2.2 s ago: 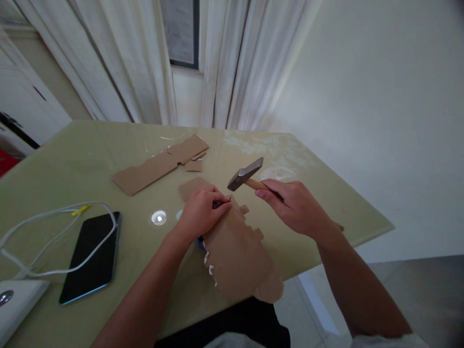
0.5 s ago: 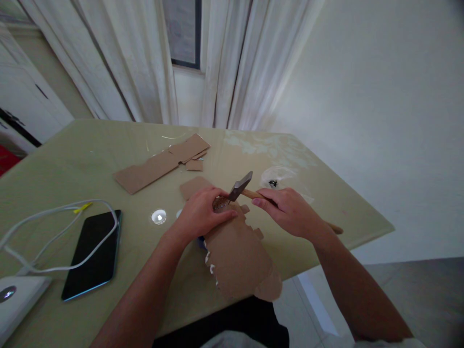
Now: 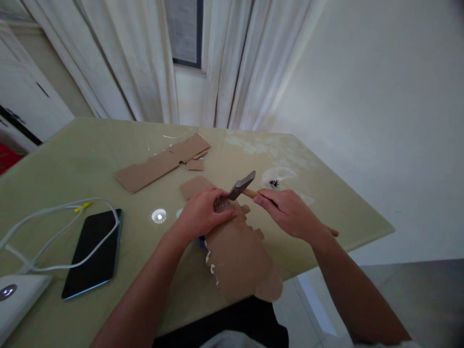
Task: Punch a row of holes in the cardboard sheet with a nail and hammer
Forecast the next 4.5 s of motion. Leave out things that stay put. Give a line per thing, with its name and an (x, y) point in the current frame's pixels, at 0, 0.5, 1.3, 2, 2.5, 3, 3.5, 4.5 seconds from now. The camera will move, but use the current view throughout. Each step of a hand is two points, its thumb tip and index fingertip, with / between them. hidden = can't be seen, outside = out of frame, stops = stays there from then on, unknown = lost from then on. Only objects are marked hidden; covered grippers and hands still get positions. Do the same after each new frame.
hammer with wooden handle: (267, 201) (264, 206) (262, 204) (254, 191) (255, 198) stops
left hand: (234, 212)/(230, 199) (235, 212)/(231, 200) (235, 211)/(225, 206) (229, 201)/(226, 197) (215, 190)/(214, 198) (211, 184)/(209, 195) (216, 190)/(204, 208) (221, 198)/(214, 206)
right hand: (253, 198)/(260, 210) (251, 201)/(258, 212) (246, 201)/(253, 211) (239, 181)/(240, 183) (239, 190)/(240, 190) (239, 191)/(241, 189) (240, 193)/(242, 191) (244, 191)/(244, 188)

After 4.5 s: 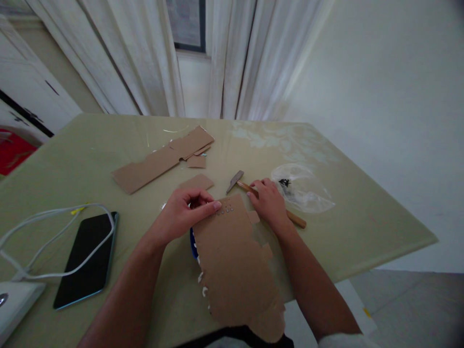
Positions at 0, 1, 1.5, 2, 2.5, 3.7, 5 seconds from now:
large perforated cardboard sheet: (234, 261) (232, 249) (231, 247) (237, 255) (232, 270) (239, 280) (241, 279)
left hand: (221, 203)/(213, 211) (218, 199)/(214, 193) (205, 187)/(211, 195) (214, 199)/(214, 199) (218, 201)/(218, 203) (234, 215)/(233, 218) (196, 184)/(192, 182)
right hand: (250, 190)/(250, 187) (244, 196)/(239, 199) (245, 199)/(240, 199) (249, 192)/(246, 198) (240, 202)/(246, 206) (239, 213)/(250, 219) (246, 206)/(251, 214)

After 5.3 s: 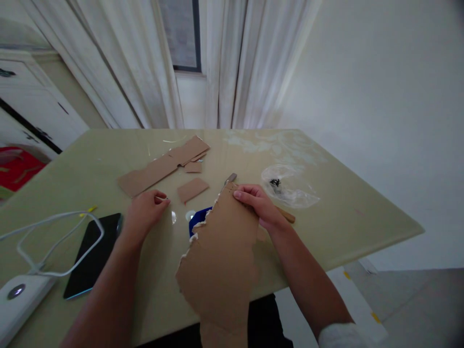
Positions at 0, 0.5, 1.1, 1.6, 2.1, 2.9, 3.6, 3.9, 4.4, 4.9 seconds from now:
large perforated cardboard sheet: (221, 257) (223, 261) (219, 257) (221, 261) (224, 262) (220, 267) (224, 263) (224, 258) stops
small steel nail: hidden hidden hidden hidden hidden hidden (202, 232) (169, 193) (168, 199) (170, 198)
left hand: (168, 200)/(166, 201) (178, 191)/(176, 190) (210, 210)/(213, 206) (211, 216)/(217, 215) (217, 217)/(221, 217) (215, 219)/(218, 219) (198, 231)/(201, 233) (171, 193)/(168, 194) (170, 201)/(169, 199) (201, 202)/(205, 197)
right hand: (232, 194)/(240, 202) (232, 199)/(241, 207) (220, 199)/(230, 207) (220, 215)/(233, 217) (221, 214)/(232, 218) (216, 223)/(229, 225) (220, 220)/(234, 222) (227, 205)/(239, 212) stops

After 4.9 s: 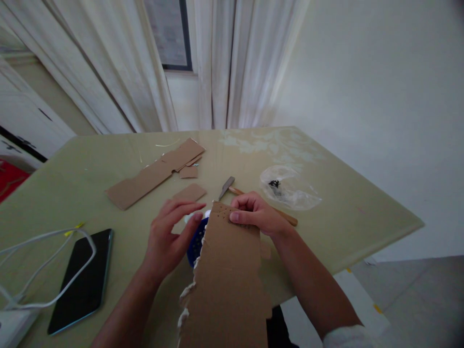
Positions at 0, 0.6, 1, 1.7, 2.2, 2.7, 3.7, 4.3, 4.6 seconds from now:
large perforated cardboard sheet: (226, 276) (224, 279) (228, 280) (224, 281) (222, 282) (221, 285) (220, 275) (221, 279) (219, 279)
small steel nail: hidden hidden hidden hidden hidden (218, 249) (167, 209) (161, 212) (155, 214)
left hand: (198, 213)/(203, 207) (216, 232)/(219, 230) (216, 228)/(218, 230) (219, 232)/(224, 231) (209, 231)/(215, 221) (209, 239)/(220, 247) (168, 209)/(166, 207) (190, 206)/(192, 205) (213, 232)/(220, 228)
right hand: (227, 217)/(237, 220) (226, 227)/(231, 224) (228, 227)/(234, 223) (225, 233)/(232, 228) (221, 235)/(227, 230) (220, 241)/(226, 235) (224, 221)/(234, 222) (225, 221)/(234, 223) (223, 225)/(231, 225)

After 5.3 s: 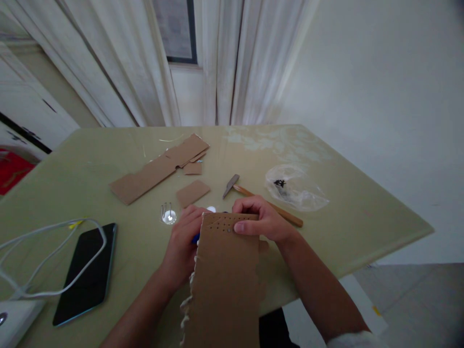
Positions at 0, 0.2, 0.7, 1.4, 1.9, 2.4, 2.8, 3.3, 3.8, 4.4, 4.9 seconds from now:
small steel nail: hidden hidden hidden (227, 227) (210, 249) (166, 205) (165, 204) (164, 209) stops
left hand: (219, 230)/(223, 232) (219, 229)/(222, 233) (224, 235)/(222, 243) (223, 233)/(230, 226) (212, 241)/(213, 246) (167, 203)/(167, 202) (167, 204)/(167, 198) (210, 221)/(216, 215) (217, 228)/(219, 244) (223, 238)/(221, 246) (216, 234)/(214, 246)
right hand: (233, 231)/(239, 226) (234, 227)/(238, 223) (231, 234)/(237, 230) (226, 227)/(235, 225) (224, 235)/(231, 231) (229, 222)/(236, 222) (230, 223)/(238, 222) (233, 219)/(238, 218) (235, 225)/(236, 221) (236, 229)/(238, 224) (230, 232)/(235, 227)

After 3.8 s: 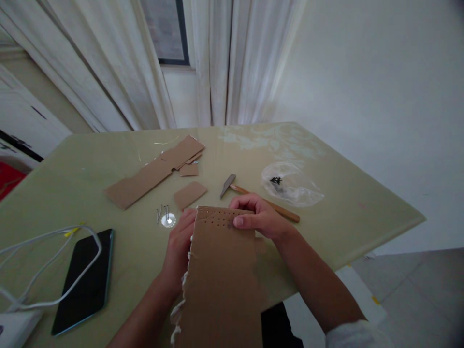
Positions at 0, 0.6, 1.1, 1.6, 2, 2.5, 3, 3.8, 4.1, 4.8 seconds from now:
large perforated cardboard sheet: (220, 279) (231, 282) (223, 283) (219, 278) (219, 278) (217, 281) (220, 280) (221, 281) (217, 276) (217, 277)
small steel nail: hidden hidden hidden hidden hidden hidden (218, 244) (213, 244) (167, 209) (156, 209)
left hand: (213, 227)/(217, 244) (220, 237)/(219, 245) (213, 233)/(211, 245) (212, 231)/(216, 240) (202, 225)/(206, 216) (213, 229)/(219, 234) (213, 238)/(220, 244) (206, 240)/(212, 244) (170, 206)/(168, 209) (163, 208)/(160, 208)
right hand: (231, 223)/(233, 220) (233, 228)/(235, 223) (227, 231)/(232, 226) (225, 229)/(233, 224) (222, 228)/(230, 224) (220, 235)/(229, 227) (223, 241)/(230, 233) (221, 238)/(228, 233) (223, 230)/(232, 224) (225, 219)/(235, 217)

